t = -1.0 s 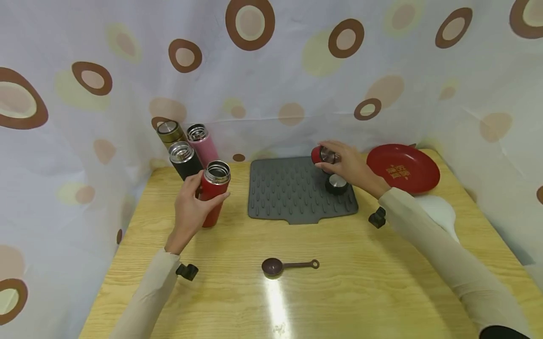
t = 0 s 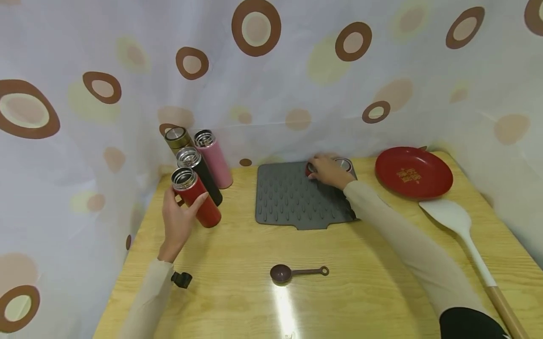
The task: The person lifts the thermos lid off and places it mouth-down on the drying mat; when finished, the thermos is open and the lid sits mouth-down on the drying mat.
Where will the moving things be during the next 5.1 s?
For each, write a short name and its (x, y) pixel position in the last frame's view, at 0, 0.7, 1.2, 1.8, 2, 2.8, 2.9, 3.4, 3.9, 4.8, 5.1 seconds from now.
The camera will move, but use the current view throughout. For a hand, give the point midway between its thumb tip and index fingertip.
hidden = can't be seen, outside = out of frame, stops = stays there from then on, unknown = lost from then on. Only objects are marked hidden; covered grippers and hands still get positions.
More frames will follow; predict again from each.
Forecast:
red thermos body: (197, 198) (194, 191) (185, 187) stops
gold thermos body: (182, 147) (182, 147) (182, 147) (182, 147) (182, 147) (182, 145) (182, 144) (178, 150) (150, 131) (231, 162) (245, 183)
gold thermos lid: (176, 136) (176, 136) (176, 136) (176, 136) (176, 136) (177, 135) (177, 134) (170, 138) (128, 105) (267, 165) (293, 183)
left hand: (204, 187) (200, 181) (191, 177) (167, 153) (165, 135) (190, 138) (190, 138) (183, 140) (152, 107) (275, 163) (301, 180)
right hand: (313, 171) (316, 171) (316, 171) (316, 170) (316, 170) (316, 171) (316, 171) (317, 170) (316, 170) (307, 157) (293, 180)

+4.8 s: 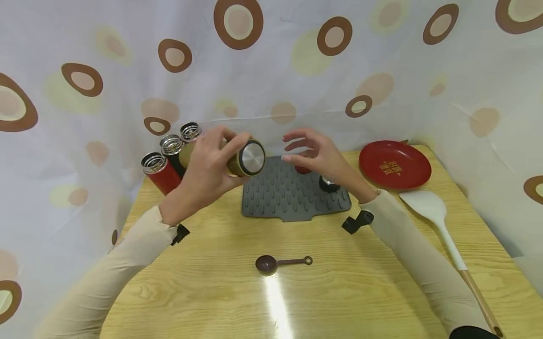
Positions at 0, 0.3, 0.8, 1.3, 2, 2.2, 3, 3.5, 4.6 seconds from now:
gold thermos body: (210, 155) (227, 176) (240, 194) (243, 198) (244, 202) (245, 202) (249, 210) stops
gold thermos lid: (249, 158) (275, 176) (283, 182) (289, 184) (295, 193) (294, 192) (297, 199) stops
left hand: (256, 157) (284, 173) (275, 189) (267, 197) (271, 200) (271, 200) (274, 206) stops
right hand: (289, 151) (276, 173) (286, 179) (294, 178) (295, 186) (294, 192) (300, 189) (294, 199) (293, 188)

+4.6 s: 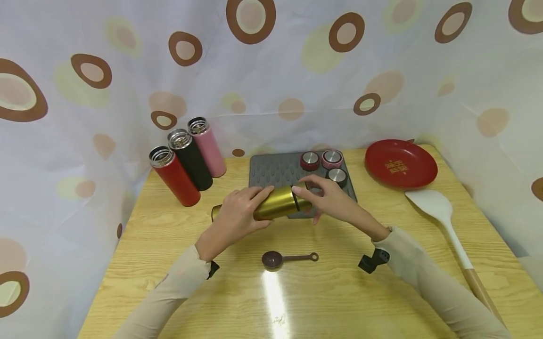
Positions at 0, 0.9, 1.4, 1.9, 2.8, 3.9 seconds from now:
gold thermos body: (255, 206) (253, 206) (251, 203) (251, 204) (242, 193) hidden
gold thermos lid: (301, 197) (298, 192) (294, 190) (298, 195) (345, 153) hidden
left hand: (279, 203) (277, 201) (275, 200) (274, 202) (255, 192) unknown
right hand: (301, 185) (300, 192) (302, 179) (301, 198) (338, 159) unknown

